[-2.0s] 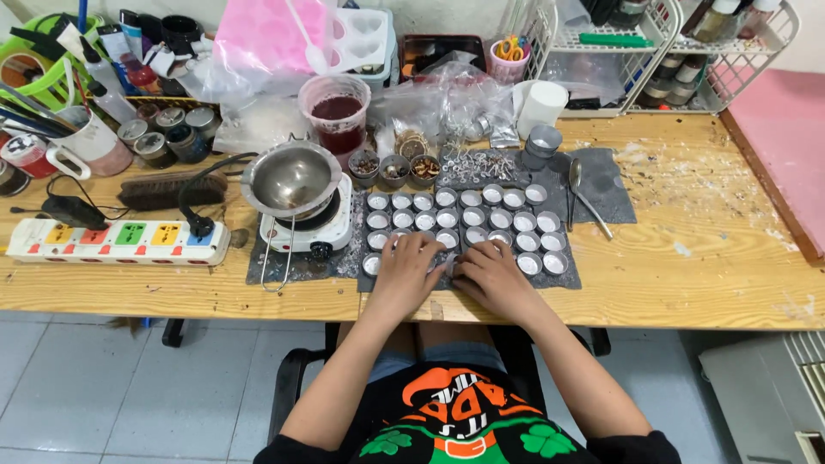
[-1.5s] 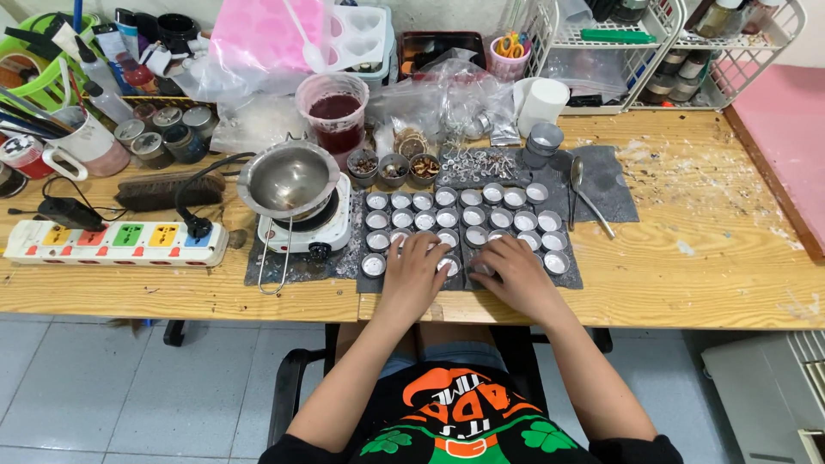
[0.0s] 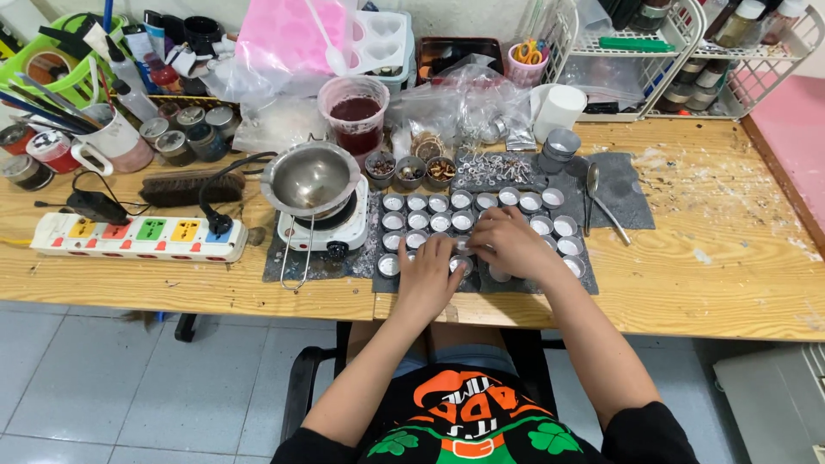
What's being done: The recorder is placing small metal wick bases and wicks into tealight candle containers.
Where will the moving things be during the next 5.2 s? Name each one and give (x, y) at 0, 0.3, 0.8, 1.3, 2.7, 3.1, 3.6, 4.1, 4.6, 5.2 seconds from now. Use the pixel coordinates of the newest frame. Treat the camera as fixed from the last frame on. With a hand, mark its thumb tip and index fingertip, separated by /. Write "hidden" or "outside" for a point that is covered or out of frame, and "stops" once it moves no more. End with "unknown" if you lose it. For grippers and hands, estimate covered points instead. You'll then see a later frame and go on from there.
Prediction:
left hand: (463, 266)/(452, 243) (467, 263)/(458, 245) (469, 255)/(460, 249) (466, 256)/(461, 243) (437, 253)/(435, 236) (430, 261)/(425, 242) (426, 263)/(426, 247) (431, 263)/(428, 243) (448, 266)/(441, 237) (441, 276)/(446, 249)
right hand: (478, 255)/(473, 249) (477, 235)/(470, 224) (471, 226)/(468, 222) (472, 230)/(468, 222) (452, 228)/(445, 223) (453, 256)/(442, 248) (449, 235)/(448, 229) (451, 251)/(442, 243) (465, 281)/(469, 269) (474, 280)/(472, 270)

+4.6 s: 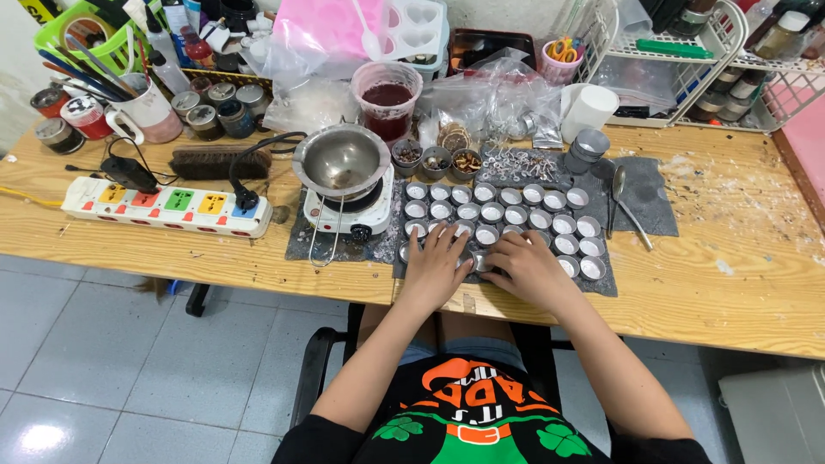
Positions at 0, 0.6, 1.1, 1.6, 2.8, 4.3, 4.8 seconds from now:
left hand: (469, 262)/(465, 232) (462, 270)/(468, 244) (433, 257)/(427, 232) (436, 272)/(421, 237) (438, 274)/(432, 252) (438, 257)/(430, 228) (440, 248)/(434, 230)
right hand: (487, 278)/(491, 266) (497, 277)/(495, 267) (469, 267)/(467, 249) (443, 255)/(443, 250) (454, 261)/(458, 253) (453, 221)/(447, 216) (448, 211)/(444, 205)

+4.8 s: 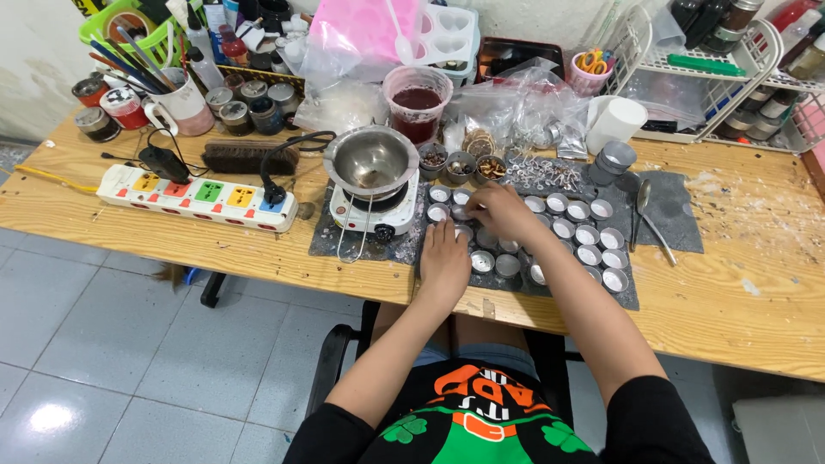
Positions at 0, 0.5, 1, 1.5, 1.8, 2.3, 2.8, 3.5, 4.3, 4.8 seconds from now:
left hand: (463, 253)/(458, 235) (466, 258)/(461, 236) (459, 261)/(453, 243) (457, 260)/(452, 243) (459, 256)/(448, 231) (462, 237)/(448, 215) (463, 245)/(450, 213) (474, 236)/(461, 227) (473, 238)/(463, 214) (478, 241)/(463, 210)
right hand: (474, 217)/(470, 211) (472, 228)/(468, 220) (449, 219)/(446, 216) (450, 204)/(448, 200) (452, 219)/(446, 215) (446, 195)/(441, 189) (449, 201)/(440, 194) (466, 191)/(466, 185) (478, 202)/(471, 192) (482, 217)/(483, 190)

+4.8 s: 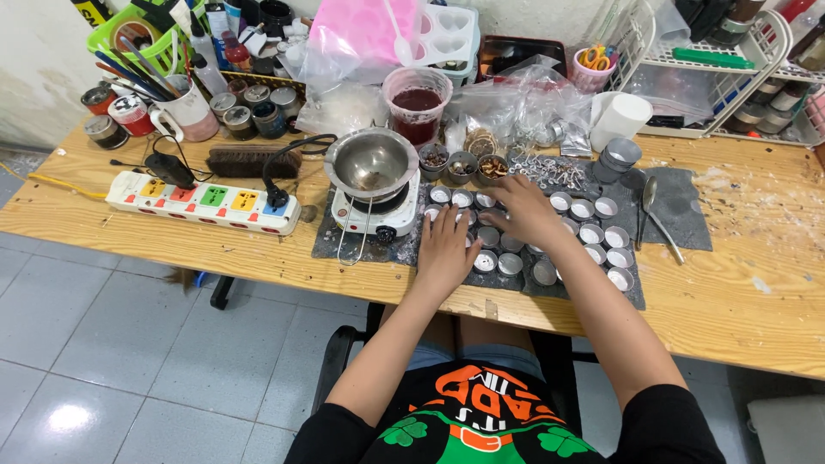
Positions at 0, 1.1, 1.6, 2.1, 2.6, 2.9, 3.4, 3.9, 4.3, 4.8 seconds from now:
left hand: (479, 242)/(464, 211) (474, 248)/(468, 226) (481, 234)/(474, 218) (479, 235)/(470, 221) (471, 236)/(464, 229) (471, 234)/(464, 231) (482, 237)/(477, 207) (479, 234)/(483, 211) (474, 239)/(488, 217) (484, 234)/(486, 231)
right hand: (482, 218)/(483, 190) (494, 228)/(487, 220) (485, 199)/(485, 197) (489, 191)/(490, 192) (493, 181)/(491, 186) (502, 177)/(498, 179) (491, 211)/(488, 202) (505, 207)/(513, 202) (516, 227)/(515, 220) (497, 219)/(494, 212)

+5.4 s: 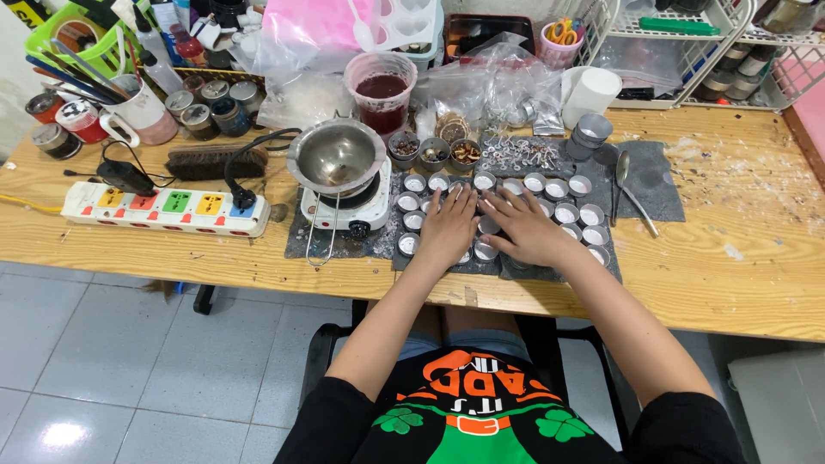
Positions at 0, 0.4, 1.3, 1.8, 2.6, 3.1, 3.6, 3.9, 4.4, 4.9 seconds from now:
left hand: (476, 220)/(471, 192) (433, 256)/(423, 228) (439, 248)/(414, 224) (413, 255)/(400, 230) (411, 257)/(399, 232) (411, 260)/(398, 233) (416, 255)/(396, 236) (417, 256)/(405, 246) (409, 253)/(402, 253) (436, 269)/(421, 244)
right hand: (485, 237)/(482, 200) (447, 255)/(434, 217) (427, 208)/(422, 199) (421, 233)/(416, 226) (414, 217)/(405, 211) (419, 210)/(415, 204) (411, 229)/(406, 217) (416, 234)/(412, 229) (418, 234)/(416, 229) (453, 283)/(440, 240)

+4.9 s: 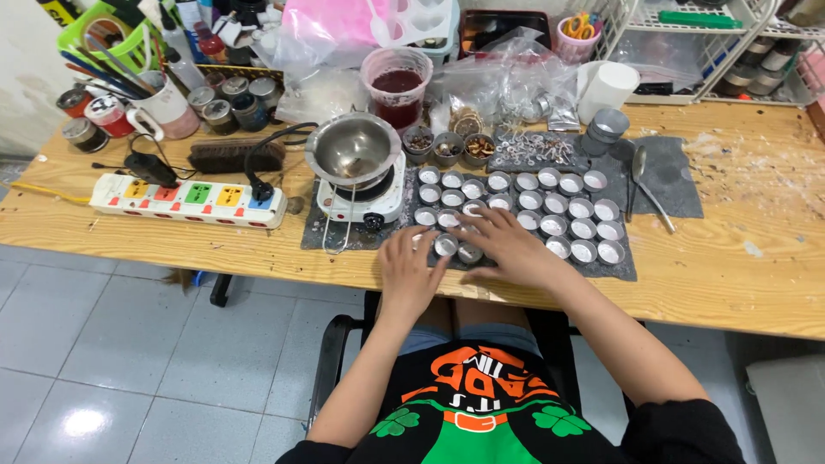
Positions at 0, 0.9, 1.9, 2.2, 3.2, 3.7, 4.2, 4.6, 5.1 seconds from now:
steel melting pot with wire handle: (353, 150) (353, 150) (414, 119) (549, 111) (663, 159) (666, 153) (661, 156) (654, 160) (654, 160)
metal spoon and tweezers: (638, 183) (635, 183) (643, 178) (647, 176) (700, 186) (713, 179) (721, 176) (740, 165) (490, 196)
left hand: (447, 259)/(432, 234) (355, 243)/(378, 242) (416, 207)/(433, 218) (541, 191)/(556, 205) (667, 214)/(679, 226) (678, 215)/(690, 226) (675, 222)/(680, 232) (631, 256)/(624, 248) (491, 241)/(498, 230)
right hand: (464, 272)/(451, 230) (623, 201)/(643, 197) (659, 186)/(670, 184) (650, 201)/(664, 199) (695, 186)/(698, 192) (712, 185)/(715, 185) (717, 183)/(720, 182) (732, 189)/(736, 185) (502, 219)/(500, 209)

